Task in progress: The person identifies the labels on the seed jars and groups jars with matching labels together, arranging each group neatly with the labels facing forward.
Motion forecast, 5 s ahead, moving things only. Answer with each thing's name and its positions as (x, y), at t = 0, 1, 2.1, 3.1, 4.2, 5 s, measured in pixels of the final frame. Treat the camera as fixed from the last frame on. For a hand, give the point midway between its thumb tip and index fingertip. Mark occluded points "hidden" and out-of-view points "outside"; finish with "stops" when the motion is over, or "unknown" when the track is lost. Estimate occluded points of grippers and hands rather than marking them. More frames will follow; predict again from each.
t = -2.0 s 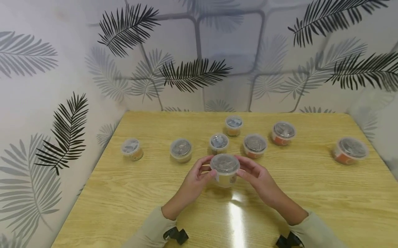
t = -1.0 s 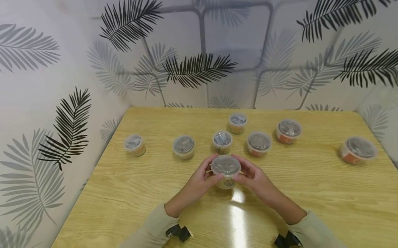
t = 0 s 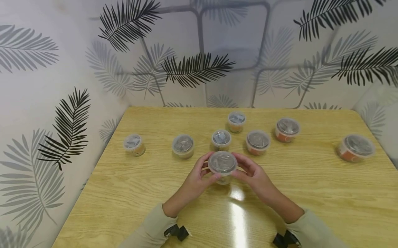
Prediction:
seed jar with pale label: (223, 167) (194, 163) (158, 156) (161, 149) stops
seed jar with pale label: (183, 146) (183, 146) (183, 146) (186, 152) (194, 166) (197, 162)
left hand: (217, 160) (190, 158) (158, 152) (162, 146) (187, 159) (193, 156)
right hand: (231, 160) (214, 150) (190, 142) (191, 146) (200, 161) (207, 155)

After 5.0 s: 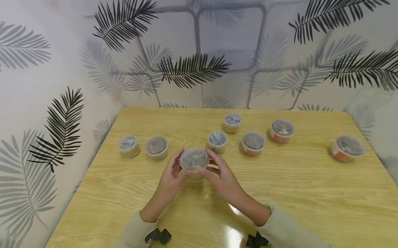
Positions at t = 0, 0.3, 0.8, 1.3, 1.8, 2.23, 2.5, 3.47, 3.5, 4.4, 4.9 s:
seed jar with pale label: (194, 163) (196, 164) (202, 166) (207, 165) (210, 165) (209, 167) (209, 170) (207, 165) (207, 165) (205, 173) (205, 172)
left hand: (189, 157) (191, 158) (197, 159) (200, 157) (200, 157) (202, 160) (205, 161) (197, 156) (197, 156) (202, 163) (200, 162)
right hand: (203, 156) (206, 156) (209, 158) (215, 157) (218, 157) (216, 159) (213, 160) (218, 156) (217, 156) (211, 164) (212, 163)

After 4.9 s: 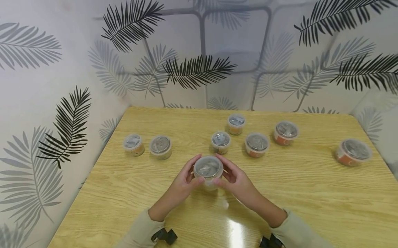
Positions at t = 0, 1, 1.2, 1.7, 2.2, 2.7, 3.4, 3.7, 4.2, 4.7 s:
seed jar with pale label: (208, 172) (207, 171) (206, 172) (206, 176) (207, 173) (207, 170) (203, 164) (199, 156) (191, 152) (189, 150)
left hand: (203, 163) (199, 162) (201, 163) (204, 165) (202, 162) (198, 159) (197, 156) (193, 151) (189, 145) (188, 144)
right hand: (215, 164) (216, 163) (215, 164) (212, 167) (215, 163) (218, 161) (213, 157) (208, 151) (199, 147) (197, 145)

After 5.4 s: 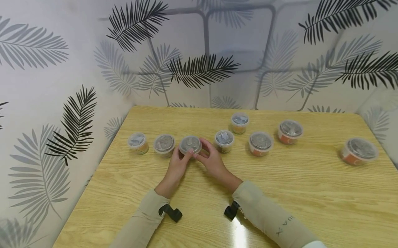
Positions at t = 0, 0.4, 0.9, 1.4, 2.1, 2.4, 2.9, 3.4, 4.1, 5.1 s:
left hand: (191, 144) (188, 145) (185, 146) (184, 148) (210, 165) (230, 157) (245, 143) (251, 141) (253, 142) (246, 145)
right hand: (198, 144) (197, 145) (196, 146) (197, 148) (232, 157) (255, 147) (267, 140) (266, 139) (267, 140) (263, 144)

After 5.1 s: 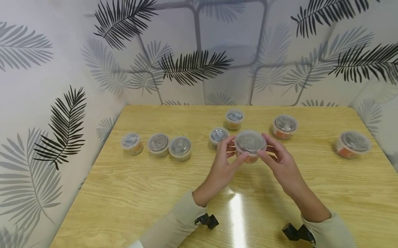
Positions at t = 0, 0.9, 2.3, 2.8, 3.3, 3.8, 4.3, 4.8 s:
seed jar with orange label: (250, 146) (251, 146) (267, 152) (289, 148) (306, 148) (316, 147) (323, 145) (324, 145)
left hand: (240, 142) (240, 143) (254, 149) (274, 145) (290, 143) (299, 145) (308, 146) (308, 147)
right hand: (257, 141) (256, 143) (272, 147) (293, 147) (308, 146) (318, 145) (323, 145) (326, 146)

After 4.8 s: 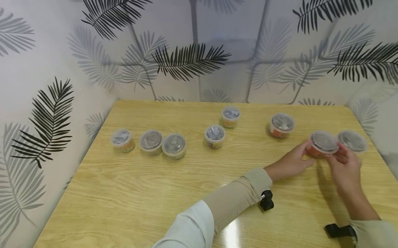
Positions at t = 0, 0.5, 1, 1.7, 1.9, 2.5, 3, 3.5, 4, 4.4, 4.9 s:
seed jar with orange label: (282, 126) (282, 126) (281, 127) (277, 128) (276, 128) (269, 147) (272, 149) (275, 150) (278, 150) (284, 147) (288, 147)
left hand: (306, 147) (277, 131) (264, 126) (267, 126) (266, 125) (264, 126) (267, 132) (272, 138) (274, 139) stops
right hand: (323, 146) (309, 136) (285, 121) (283, 123) (282, 123) (269, 127) (269, 134) (274, 135) (278, 139) (284, 139) (287, 142)

